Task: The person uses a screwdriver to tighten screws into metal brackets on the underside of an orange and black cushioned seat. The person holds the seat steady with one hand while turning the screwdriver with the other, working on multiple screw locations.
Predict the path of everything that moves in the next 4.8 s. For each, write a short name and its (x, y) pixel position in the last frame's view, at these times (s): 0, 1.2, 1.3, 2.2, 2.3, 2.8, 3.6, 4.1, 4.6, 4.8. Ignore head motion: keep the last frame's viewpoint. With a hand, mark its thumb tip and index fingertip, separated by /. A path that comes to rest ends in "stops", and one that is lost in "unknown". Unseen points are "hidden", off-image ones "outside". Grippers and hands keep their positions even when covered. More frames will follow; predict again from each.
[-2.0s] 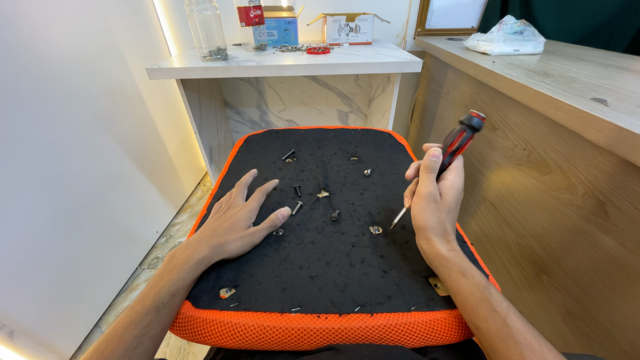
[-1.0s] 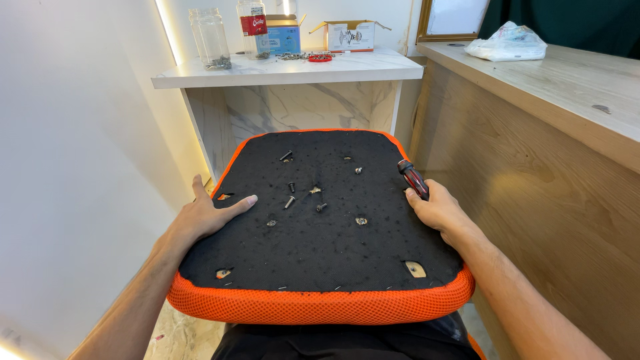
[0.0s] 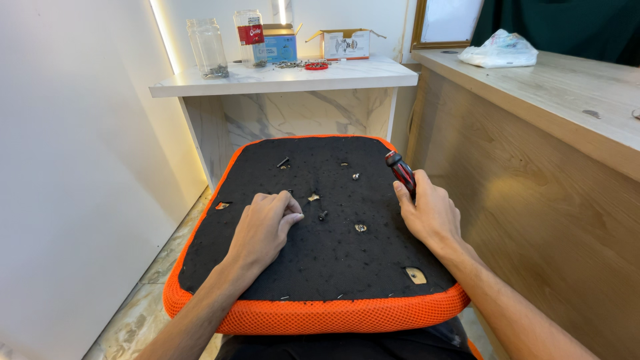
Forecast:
red and black screwdriver: (407, 182) (509, 186) (508, 186) (454, 173) (451, 178) (448, 173) (440, 179) (452, 179) (455, 184) (472, 183)
left hand: (304, 214)/(298, 212) (426, 269)/(429, 260) (426, 271)/(431, 260) (423, 277)/(417, 264) (424, 276)/(416, 263) (423, 273)/(413, 260) (422, 271)/(415, 257) (428, 272)/(413, 259) (426, 274)/(421, 261) (425, 285)/(421, 263)
right hand: (398, 181)/(414, 187) (507, 163)/(505, 173) (507, 163)/(505, 173) (459, 152)/(442, 150) (454, 155)/(437, 154) (440, 162)/(431, 156) (461, 161)/(421, 154) (460, 165)/(430, 156) (451, 169)/(440, 162) (467, 164)/(459, 158)

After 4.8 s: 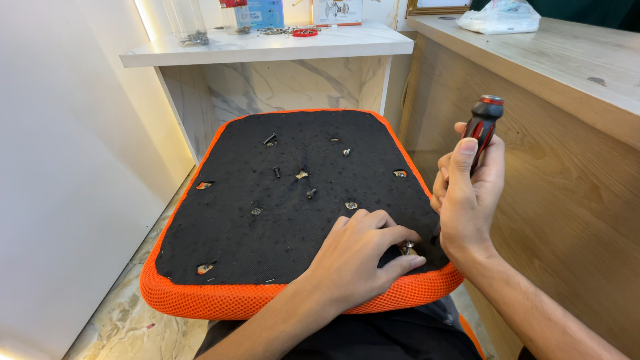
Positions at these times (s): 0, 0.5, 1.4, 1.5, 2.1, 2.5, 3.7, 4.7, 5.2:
red and black screwdriver: (470, 158) (468, 152) (453, 162) (448, 162) (468, 151) (470, 152) (464, 153) (442, 152) (431, 155)
silver screw: (408, 247) (411, 245) (415, 242) (416, 240) (418, 236) (418, 235) (415, 235) (415, 240) (411, 238)
left hand: (419, 265)/(416, 243) (434, 310)/(420, 242) (417, 256)/(418, 237) (418, 250)/(419, 237) (416, 244)/(417, 234) (418, 245)/(417, 234) (416, 242)/(418, 233) (416, 247)/(415, 236) (409, 255)/(409, 237)
right hand: (466, 138)/(457, 132) (466, 141)/(456, 130) (471, 149)/(442, 144) (466, 150)/(439, 142) (477, 145)/(466, 126) (479, 149)/(465, 131) (467, 154)/(458, 135) (423, 148)/(472, 74) (412, 159)/(430, 88)

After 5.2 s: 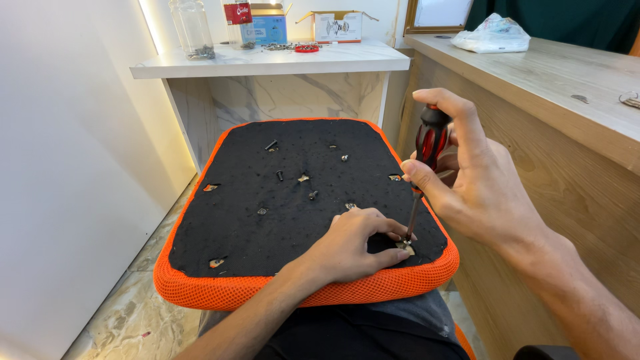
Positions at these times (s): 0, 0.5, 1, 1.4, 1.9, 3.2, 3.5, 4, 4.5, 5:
red and black screwdriver: (426, 160) (425, 158) (428, 161) (424, 158) (436, 156) (425, 161) (432, 157) (431, 159) (429, 158) (443, 159)
left hand: (405, 257)/(404, 240) (390, 245)/(385, 217) stops
right hand: (408, 164)/(426, 97) (407, 162)/(428, 94) (403, 165)/(429, 94) (409, 173)/(432, 96) (415, 162)/(450, 92) (403, 170)/(427, 97) (415, 160)/(433, 86) (414, 170)/(435, 91) (414, 168)/(431, 95) (424, 164)/(457, 96)

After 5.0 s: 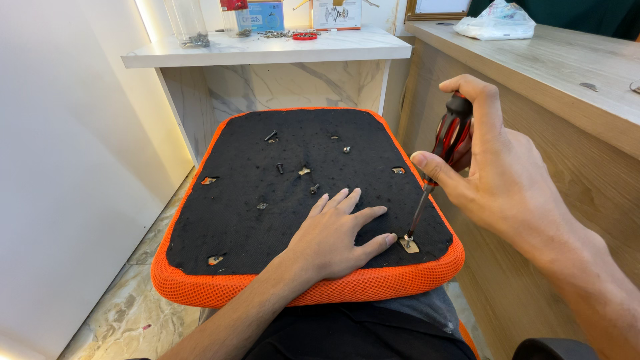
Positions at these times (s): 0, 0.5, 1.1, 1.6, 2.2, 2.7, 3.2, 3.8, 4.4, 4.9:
red and black screwdriver: (442, 154) (437, 154) (435, 156) (440, 154) (431, 153) (449, 150) (444, 150) (435, 152) (435, 153) (426, 154)
right hand: (423, 160)/(456, 91) (410, 163)/(436, 90) (433, 171)/(440, 83) (423, 150)/(454, 88) (414, 160)/(434, 85) (429, 151)/(463, 91) (422, 155)/(454, 85) (419, 165)/(441, 86) (412, 158)/(442, 87) (407, 167)/(423, 88)

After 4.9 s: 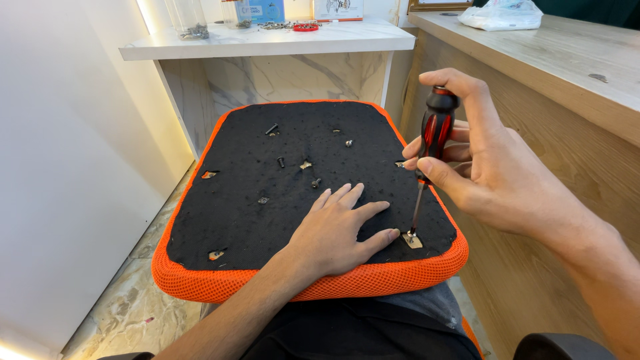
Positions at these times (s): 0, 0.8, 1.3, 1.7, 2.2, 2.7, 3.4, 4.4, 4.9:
red and black screwdriver: (431, 147) (432, 146) (431, 150) (437, 148) (441, 145) (444, 147) (440, 145) stops
right hand: (411, 161)/(428, 78) (418, 153)/(432, 76) (411, 162)/(437, 83) (442, 163)/(442, 75) (420, 152)/(445, 76) (467, 112)/(461, 79) (420, 155)/(445, 75) (420, 151)/(448, 79) (421, 153)/(440, 79)

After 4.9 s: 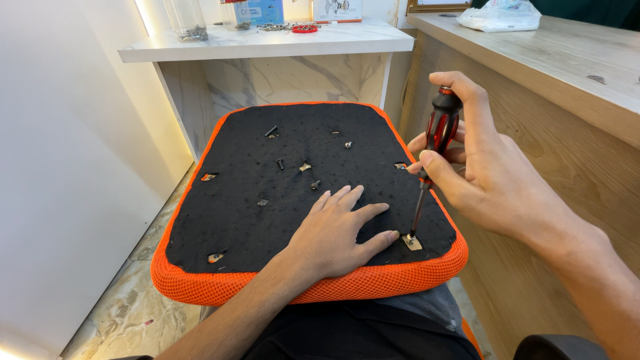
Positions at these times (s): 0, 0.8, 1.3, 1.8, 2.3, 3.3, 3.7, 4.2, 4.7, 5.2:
red and black screwdriver: (434, 149) (433, 148) (427, 156) (428, 160) (438, 152) (445, 161) (441, 157) (425, 159) (425, 154) (434, 152)
right hand: (419, 155)/(438, 81) (419, 155)/(436, 76) (406, 169)/(433, 93) (413, 167)/(440, 87) (422, 156)/(454, 81) (426, 158)/(456, 102) (427, 145)/(446, 93) (405, 159)/(427, 90) (411, 161)/(426, 81) (422, 168)/(448, 83)

